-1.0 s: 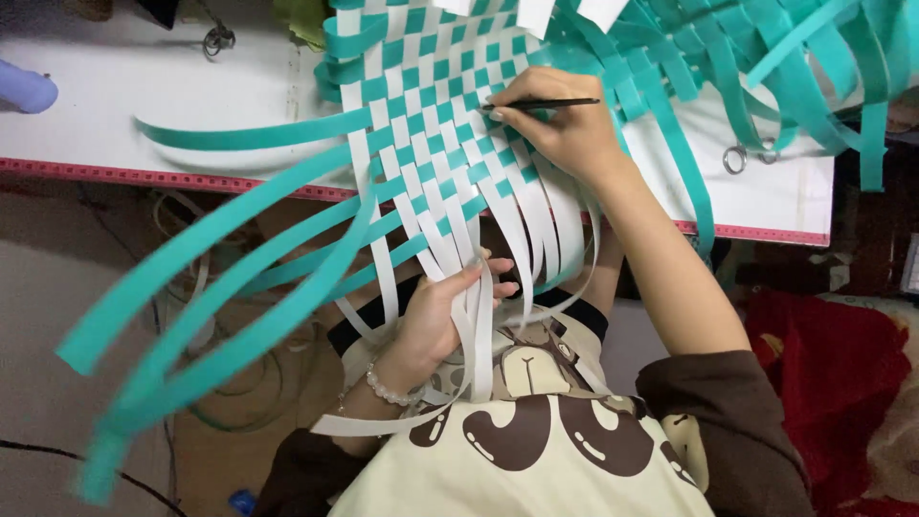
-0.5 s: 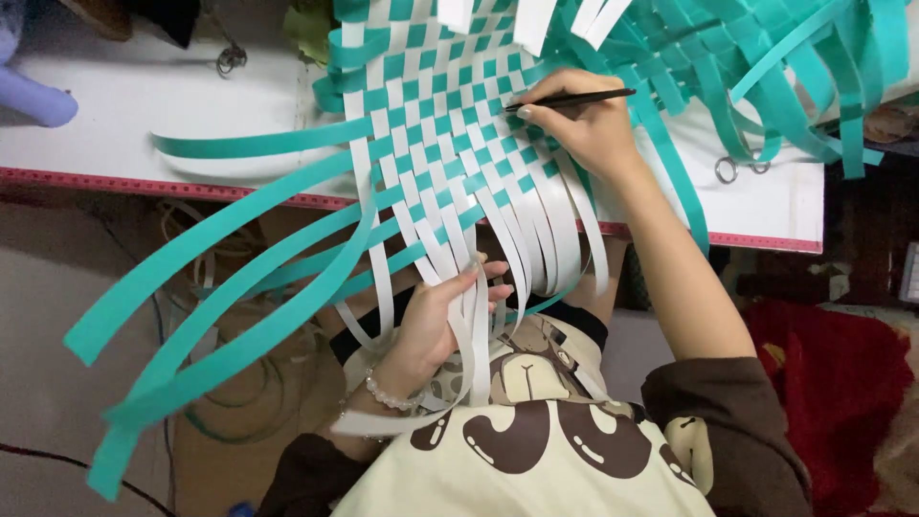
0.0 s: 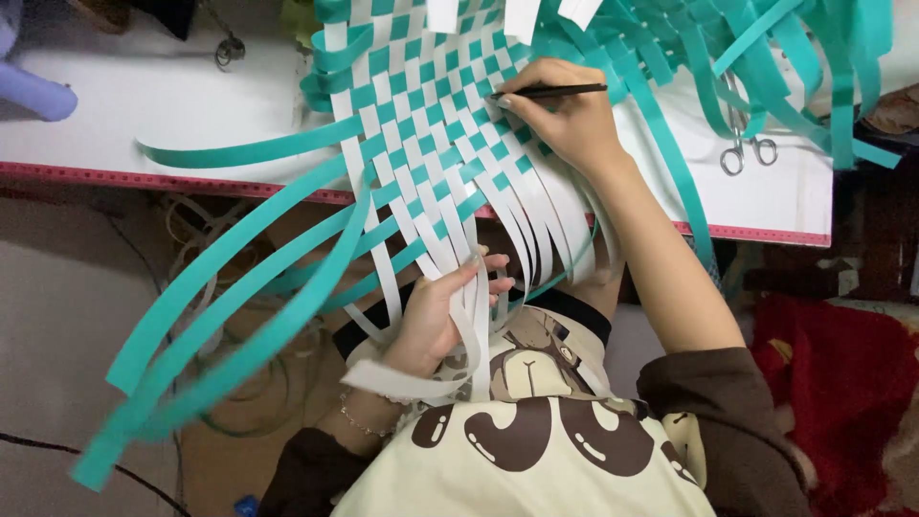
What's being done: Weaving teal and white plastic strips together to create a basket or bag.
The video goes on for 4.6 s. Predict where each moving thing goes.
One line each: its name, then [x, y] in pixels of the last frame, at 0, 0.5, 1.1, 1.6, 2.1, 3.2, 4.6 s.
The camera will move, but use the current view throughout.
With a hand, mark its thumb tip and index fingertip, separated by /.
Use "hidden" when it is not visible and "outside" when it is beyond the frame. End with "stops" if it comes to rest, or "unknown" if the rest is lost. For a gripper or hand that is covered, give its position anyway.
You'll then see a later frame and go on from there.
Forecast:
black tweezers: [549, 92] [547, 98] [518, 119] [524, 106] [512, 137] [543, 113] [591, 116]
left hand: [477, 262]/[489, 253] [483, 240]/[475, 221] [501, 237]/[488, 221] [496, 240]/[481, 217] [518, 239]/[498, 226] [496, 239]/[495, 226] [498, 238]/[495, 226]
right hand: [502, 93]/[506, 96] [501, 106]/[502, 102] [472, 132]/[471, 129] [476, 121]/[474, 117] [464, 162]/[464, 154] [496, 126]/[494, 125] [542, 107]/[547, 110]

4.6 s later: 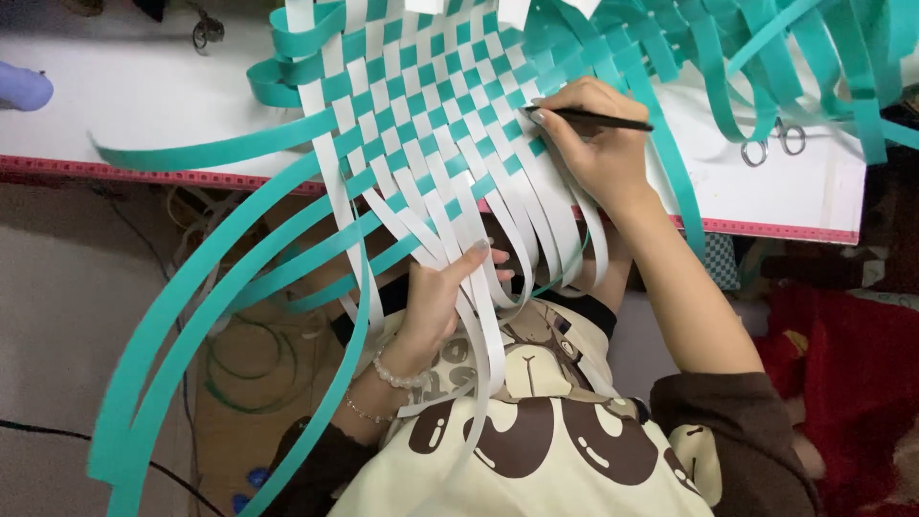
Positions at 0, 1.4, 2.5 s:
black tweezers: [587, 118] [566, 120] [558, 134]
right hand: [535, 107]/[541, 110] [511, 135]/[510, 135] [504, 157]/[502, 154]

